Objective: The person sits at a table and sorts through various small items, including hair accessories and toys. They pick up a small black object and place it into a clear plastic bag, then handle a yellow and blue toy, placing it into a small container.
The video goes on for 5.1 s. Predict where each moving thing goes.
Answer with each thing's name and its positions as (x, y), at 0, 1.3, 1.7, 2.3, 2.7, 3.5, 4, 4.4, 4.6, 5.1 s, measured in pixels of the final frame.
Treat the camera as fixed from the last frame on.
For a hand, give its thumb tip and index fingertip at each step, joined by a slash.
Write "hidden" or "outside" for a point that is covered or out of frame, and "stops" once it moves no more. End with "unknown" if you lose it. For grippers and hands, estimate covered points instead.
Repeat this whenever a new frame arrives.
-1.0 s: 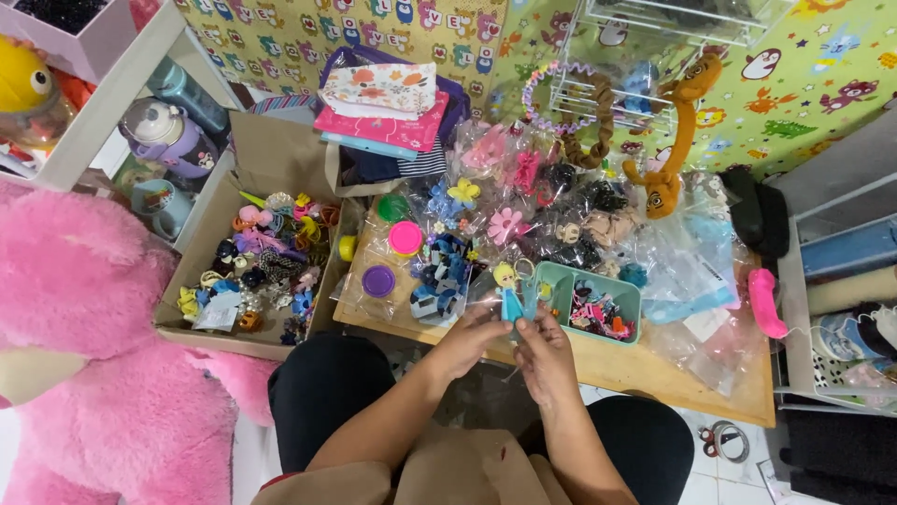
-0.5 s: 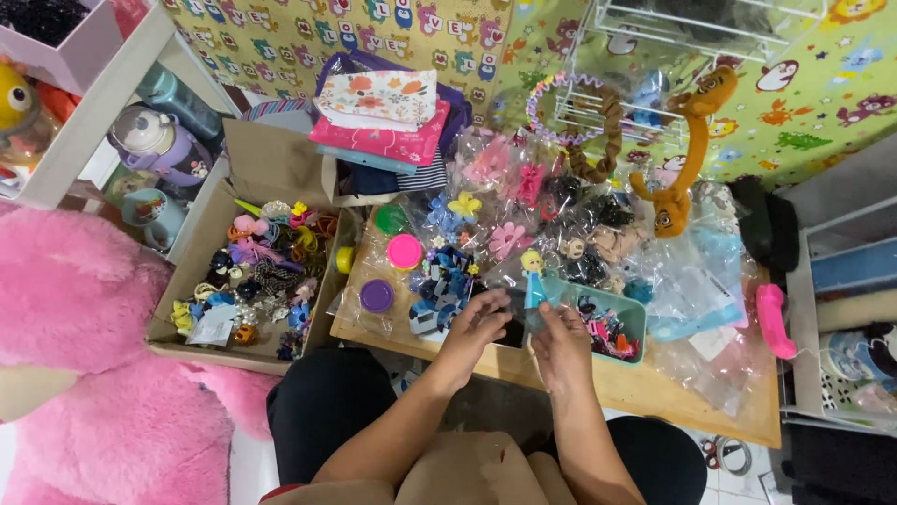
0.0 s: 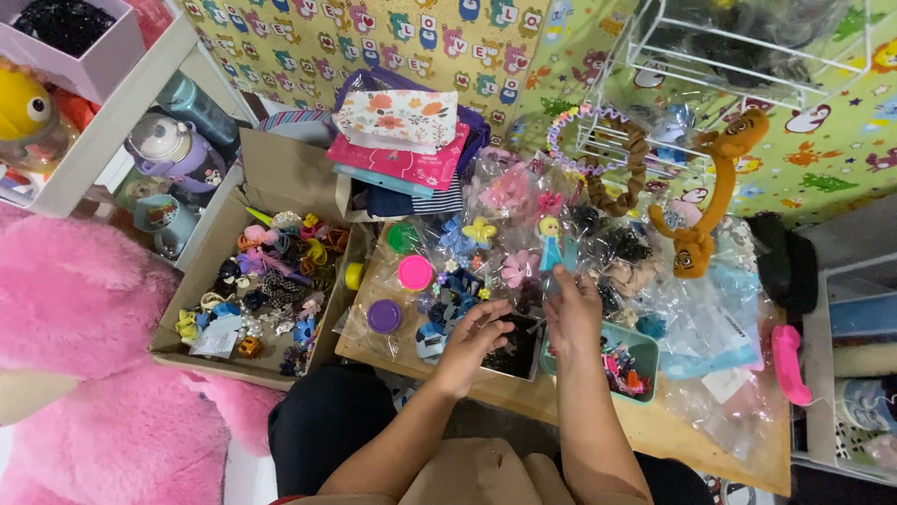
bagged yellow-haired doll in blue dress: (551, 247) (570, 205) stops
left hand: (501, 322)/(505, 303) (509, 317)/(516, 300) (508, 318)/(513, 301) (528, 349)/(526, 328) (529, 375)/(531, 372) (515, 452)/(511, 456) (594, 486)/(595, 490) (676, 472)/(680, 469) (700, 451)/(714, 438) (704, 436)/(722, 429)
right hand: (558, 264)/(563, 276) (577, 226)/(581, 242) (590, 244)/(586, 254) (599, 312)/(569, 347) (572, 354)/(566, 395) (555, 441)/(554, 442) (743, 427)/(747, 421) (754, 412)/(774, 411) (750, 411)/(773, 408) (754, 394)/(763, 406)

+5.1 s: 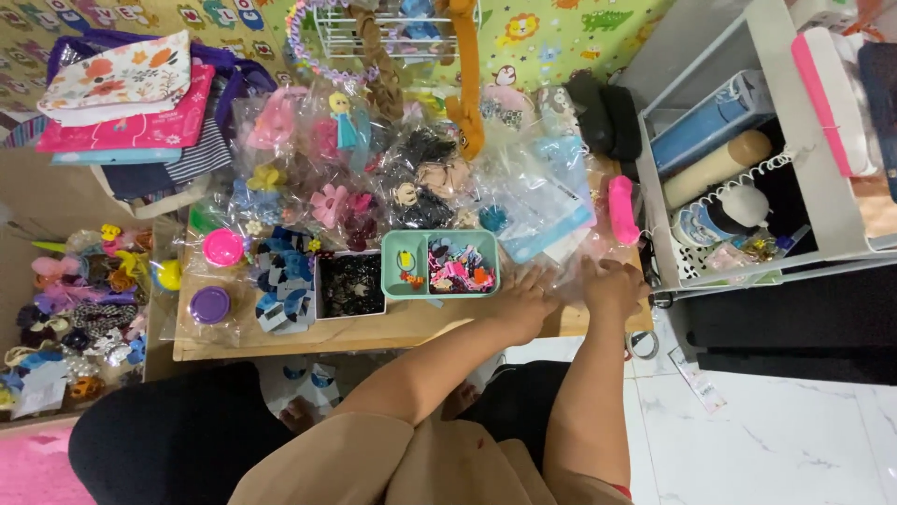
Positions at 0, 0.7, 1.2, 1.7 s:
small empty clear plastic bag: (577, 269) (571, 275) (545, 281) (501, 260)
left hand: (538, 314)/(557, 301) (533, 354)/(535, 345) (516, 286)/(492, 224) (478, 266)/(485, 239)
right hand: (585, 258)/(600, 266) (589, 267)/(591, 260) (563, 263)/(563, 270) (504, 257)/(487, 251)

